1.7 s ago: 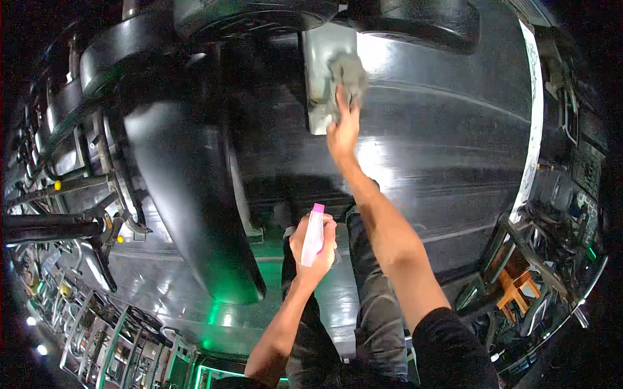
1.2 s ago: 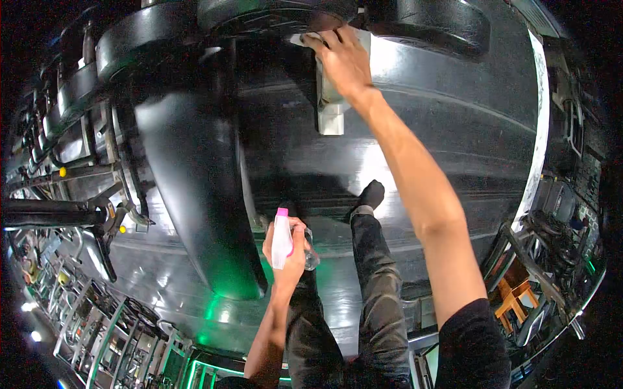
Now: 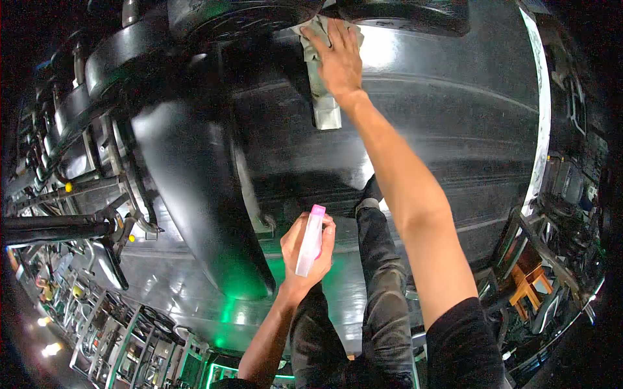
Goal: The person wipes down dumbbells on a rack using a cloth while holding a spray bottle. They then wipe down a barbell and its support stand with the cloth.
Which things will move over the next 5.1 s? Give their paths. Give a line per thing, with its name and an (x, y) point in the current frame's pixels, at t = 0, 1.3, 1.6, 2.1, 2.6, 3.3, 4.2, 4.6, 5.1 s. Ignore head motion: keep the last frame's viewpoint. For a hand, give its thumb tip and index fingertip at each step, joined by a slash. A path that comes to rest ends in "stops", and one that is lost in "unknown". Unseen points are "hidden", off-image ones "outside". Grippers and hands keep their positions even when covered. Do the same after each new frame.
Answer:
clear spray bottle with white and pink nozzle: (311, 243) outside outside hidden hidden hidden hidden hidden hidden
gray cleaning cloth: (323, 51) (462, 329) (493, 360) (523, 352) (562, 334) hidden hidden hidden hidden
left hand: (327, 223)/(326, 218) outside outside unknown
right hand: (327, 53)/(303, 28) (469, 333)/(472, 320) (499, 358)/(506, 349) (523, 355)/(533, 343) (558, 341)/(567, 330) unknown

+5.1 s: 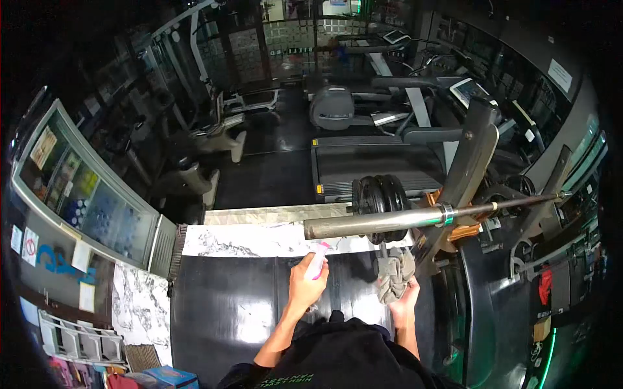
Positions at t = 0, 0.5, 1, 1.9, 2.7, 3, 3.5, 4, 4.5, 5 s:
clear spray bottle with white and pink nozzle: (315, 265) (374, 263) (342, 284) (309, 280) (300, 295) (303, 293) (292, 292) (290, 288) (285, 282) (287, 282)
gray cleaning cloth: (394, 274) (421, 279) (388, 262) (412, 217) (418, 210) (326, 228) (373, 206) (424, 207) (430, 204) (318, 217)
left hand: (325, 263)/(322, 260) (383, 263)/(380, 258) (357, 279)/(355, 276) (324, 274)/(322, 274) (314, 287)/(314, 286) (317, 286)/(316, 284) (306, 286)/(304, 281) (303, 281)/(302, 277) (297, 277)/(296, 273) (301, 275)/(299, 272)
right hand: (407, 271)/(397, 259) (435, 274)/(425, 261) (401, 259)/(393, 247) (414, 225)/(414, 211) (408, 219)/(409, 210) (342, 238)/(332, 225) (372, 219)/(369, 206) (422, 214)/(421, 204) (424, 207)/(431, 202) (318, 231)/(317, 220)

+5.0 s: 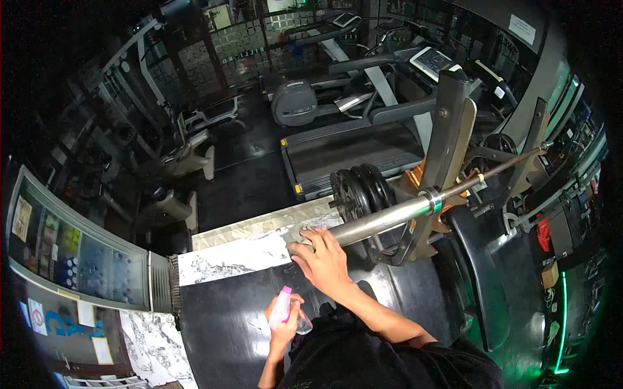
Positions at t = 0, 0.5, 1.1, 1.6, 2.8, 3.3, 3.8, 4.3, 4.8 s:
clear spray bottle with white and pink nozzle: (285, 309) (288, 316) (289, 303) (285, 306) (293, 299) (288, 293) (278, 295) (278, 292) (278, 298)
gray cleaning cloth: (300, 238) (416, 197) (301, 237) (391, 201) (349, 215) (349, 211) (352, 212) (313, 223) (374, 209)
left hand: (297, 299)/(295, 296) (298, 305)/(296, 303) (302, 294)/(300, 290) (295, 295)/(294, 292) (298, 284)/(296, 281) (294, 278)/(293, 276) (285, 280)/(284, 278) (288, 279)/(285, 277) (289, 285)/(286, 283)
right hand: (303, 252)/(300, 242) (416, 214)/(411, 203) (314, 254)/(304, 244) (385, 214)/(382, 203) (354, 224)/(350, 217) (356, 211)/(353, 204) (358, 218)/(354, 211) (313, 227)/(315, 225) (367, 207)/(369, 206)

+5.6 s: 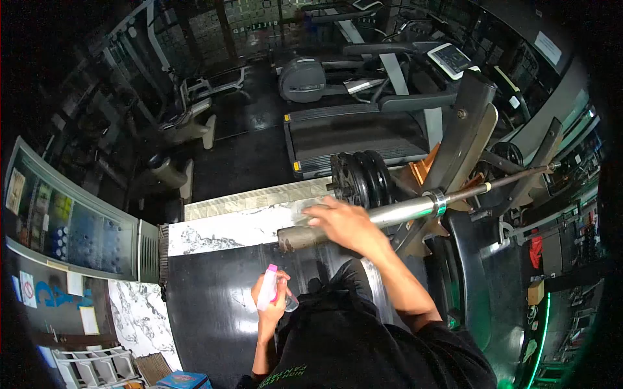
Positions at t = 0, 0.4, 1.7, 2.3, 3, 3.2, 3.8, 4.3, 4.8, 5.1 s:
clear spray bottle with white and pink nozzle: (272, 289) (275, 286) (284, 287) (291, 285) (282, 283) (278, 283) (270, 284) stops
gray cleaning cloth: (309, 211) (382, 190) (367, 206) (304, 224) (416, 199) (412, 201) (297, 233) (354, 211) (369, 220) (376, 216)
left hand: (283, 276)/(281, 274) (288, 274)/(286, 272) (296, 273)/(293, 271) (304, 274)/(303, 272) (293, 270)/(290, 269) (289, 270)/(287, 268) (282, 270)/(280, 270) unknown
right hand: (315, 221)/(309, 209) (374, 196)/(377, 183) (374, 221)/(363, 212) (314, 238)/(303, 228) (409, 210)/(429, 191) (409, 211)/(428, 195) (321, 246)/(307, 224) (352, 227)/(357, 204) (383, 237)/(382, 215) (370, 234)/(377, 214)

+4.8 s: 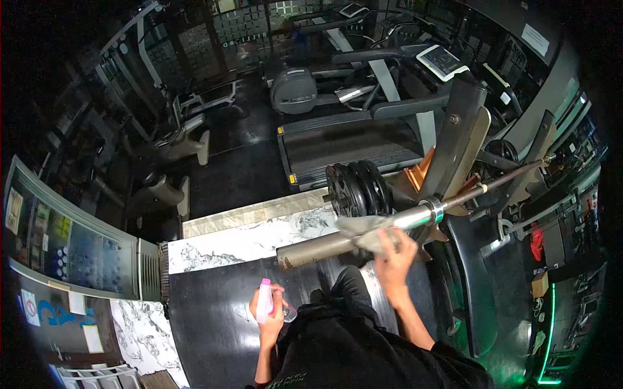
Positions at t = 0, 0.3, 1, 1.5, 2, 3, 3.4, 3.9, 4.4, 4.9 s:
clear spray bottle with white and pink nozzle: (269, 302) (268, 301) (271, 305) (271, 310) (273, 312) (269, 321) (286, 328) (302, 329) (369, 298) (407, 269)
gray cleaning cloth: (367, 233) (374, 229) (422, 218) (338, 252) (417, 233) (307, 273) (356, 253) (357, 273) (445, 259) (465, 251)
left hand: (279, 289)/(276, 287) (278, 287)/(275, 285) (279, 291)/(278, 290) (281, 296)/(280, 295) (284, 298)/(282, 296) (280, 304)/(276, 302) (298, 312)/(295, 311) (319, 314)/(316, 312) (387, 295)/(385, 288) (421, 266)/(418, 261)
right hand: (381, 248)/(379, 228) (368, 247)/(374, 227) (413, 235)/(424, 220) (359, 261)/(355, 251) (424, 229)/(419, 221) (321, 258)/(306, 255) (367, 236)/(359, 231) (370, 261)/(348, 261) (445, 270)/(444, 255) (476, 251)/(464, 235)

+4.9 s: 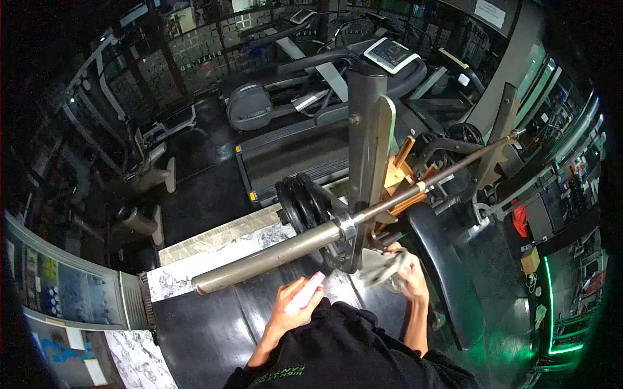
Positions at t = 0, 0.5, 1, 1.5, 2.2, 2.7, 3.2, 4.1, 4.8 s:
clear spray bottle with white and pink nozzle: (305, 294) (331, 278) (334, 275) (329, 291) (320, 301) (323, 297) (321, 300) (320, 293) (327, 291)
gray cleaning cloth: (384, 268) (402, 253) (396, 253) (337, 223) (315, 214) (335, 268) (331, 208) (381, 231) (353, 244)
left hand: (322, 290)/(319, 285) (348, 275)/(343, 262) (349, 271)/(341, 267) (344, 286)/(339, 282) (333, 293)/(329, 290) (335, 291)/(331, 288) (333, 296)/(329, 292) (332, 284)/(329, 282) (339, 282)/(337, 280)
right hand: (396, 268)/(385, 248) (415, 244)/(401, 232) (407, 243)/(399, 229) (342, 236)/(337, 220) (315, 222)/(316, 212) (343, 265)/(338, 257) (341, 193)/(327, 197) (387, 227)/(379, 217) (361, 240)/(355, 234)

